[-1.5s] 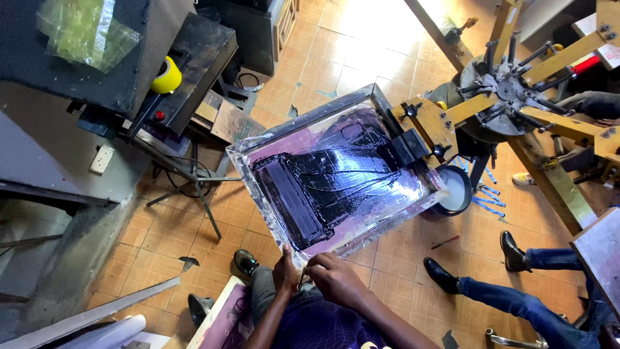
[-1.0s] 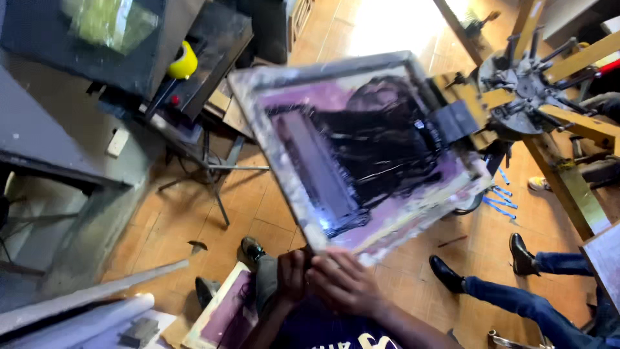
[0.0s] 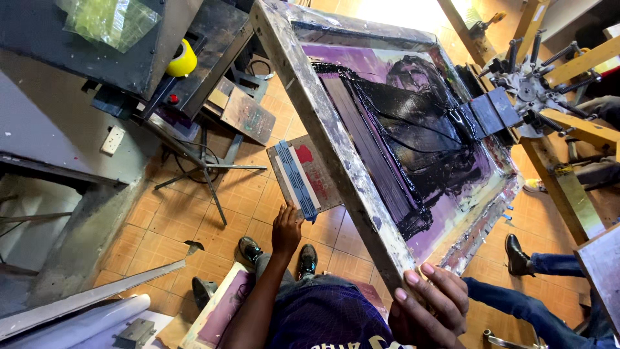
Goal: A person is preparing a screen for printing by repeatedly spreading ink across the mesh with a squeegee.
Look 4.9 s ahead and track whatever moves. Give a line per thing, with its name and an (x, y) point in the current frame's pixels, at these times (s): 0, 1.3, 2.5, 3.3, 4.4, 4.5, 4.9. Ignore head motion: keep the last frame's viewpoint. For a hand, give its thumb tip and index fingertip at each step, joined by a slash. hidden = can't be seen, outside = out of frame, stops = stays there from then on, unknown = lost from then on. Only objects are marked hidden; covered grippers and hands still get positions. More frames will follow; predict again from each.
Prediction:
ink-covered printing screen frame: (387, 145) (390, 145) (399, 148) stops
platen with blue ribbons: (303, 177) (304, 178) (305, 186) stops
right hand: (398, 300)/(397, 296) (382, 294)/(390, 292) (388, 288)/(385, 291) (380, 293)/(386, 291) (377, 290)/(380, 288) stops

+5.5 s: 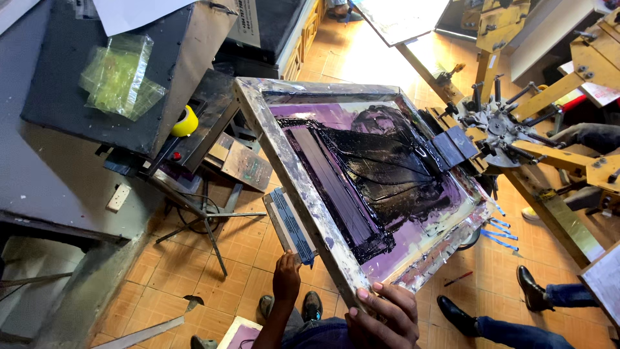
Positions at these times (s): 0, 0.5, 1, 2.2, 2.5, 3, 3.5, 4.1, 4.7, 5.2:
ink-covered printing screen frame: (360, 182) (359, 182) (350, 173) stops
platen with blue ribbons: (290, 224) (288, 222) (282, 211) (296, 59) (296, 59) hidden hidden hidden hidden hidden
platen with blue ribbons: (604, 281) (604, 281) (604, 281) (604, 281) (604, 281) (317, 270) (301, 236) stops
left hand: (300, 265)/(293, 252) (301, 264)/(294, 251) (294, 260)/(290, 247) (304, 254)/(305, 256) (314, 260)/(310, 264) (300, 269)/(291, 258) (288, 231)/(275, 213) (283, 223)/(274, 216) (277, 218)/(270, 214) (307, 247)/(287, 228)
right hand: (349, 312)/(353, 311) (350, 311)/(354, 309) (355, 309)/(356, 309) (356, 316)/(358, 316) (355, 317)/(356, 319) (356, 322)/(360, 320) (359, 324)/(362, 321) (362, 321)/(365, 321) (353, 319)/(358, 319) (366, 319)/(370, 320)

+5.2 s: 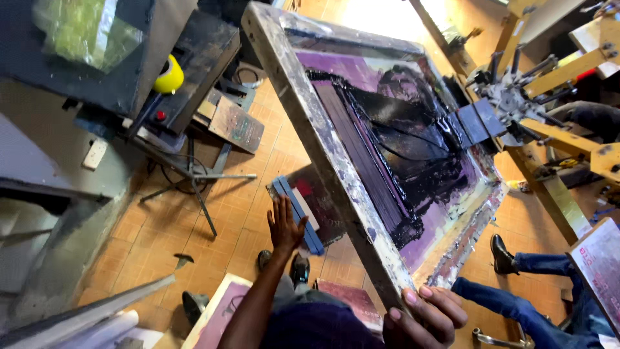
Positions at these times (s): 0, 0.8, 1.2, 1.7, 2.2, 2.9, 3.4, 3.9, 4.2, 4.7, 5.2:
ink-covered printing screen frame: (378, 145) (342, 189) (336, 191) (334, 191) (336, 192) (328, 186) (331, 189) (326, 182) (330, 185) (332, 190) (334, 190)
small inky squeegee: (478, 122) (478, 122) (395, 176) (347, 190) (229, 192) (275, 273) (216, 196) (263, 254) (309, 229) (391, 167) (490, 120)
left hand: (308, 216)/(286, 196) (280, 253)/(288, 270) (287, 248)/(289, 258) (288, 249)/(290, 259) (285, 247)/(289, 256) (279, 244)/(283, 258) (278, 246)/(283, 260) (275, 241)/(283, 255) (276, 241)/(283, 255) (285, 259)/(293, 270) (286, 254)/(291, 258)
right hand: (393, 310)/(398, 311) (312, 286)/(317, 285) (404, 148)/(428, 135) (357, 174)/(365, 169) (269, 169)/(261, 166) (311, 260)/(304, 252) (264, 169)/(256, 173) (306, 246)/(297, 245) (342, 218)/(332, 207) (402, 158)/(409, 151) (337, 236)/(333, 232)

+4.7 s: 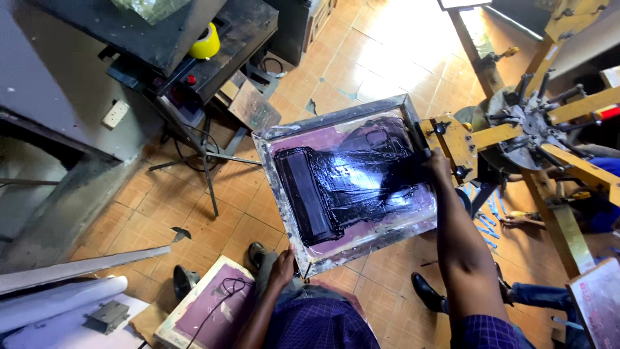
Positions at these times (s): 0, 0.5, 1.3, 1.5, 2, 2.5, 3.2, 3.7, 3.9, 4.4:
ink-covered printing screen frame: (347, 184) (349, 185) (382, 167) (405, 154) (413, 145) (417, 144) stops
small inky squeegee: (414, 167) (523, 126) stops
left hand: (291, 244)/(297, 257) (294, 239)/(296, 245) (305, 247)/(328, 267) (325, 225)/(326, 224) (319, 245)/(304, 216) (315, 243)/(303, 217) (314, 242)/(302, 216) (310, 239)/(303, 216) stops
right hand: (421, 164)/(428, 159) (348, 228)/(344, 223) (325, 304)/(337, 292) (380, 295)/(379, 288) (401, 286)/(395, 287) (400, 280)/(396, 286) (397, 284)/(398, 284) (403, 288)/(397, 285) (403, 295)/(397, 286) (405, 296)/(396, 288)

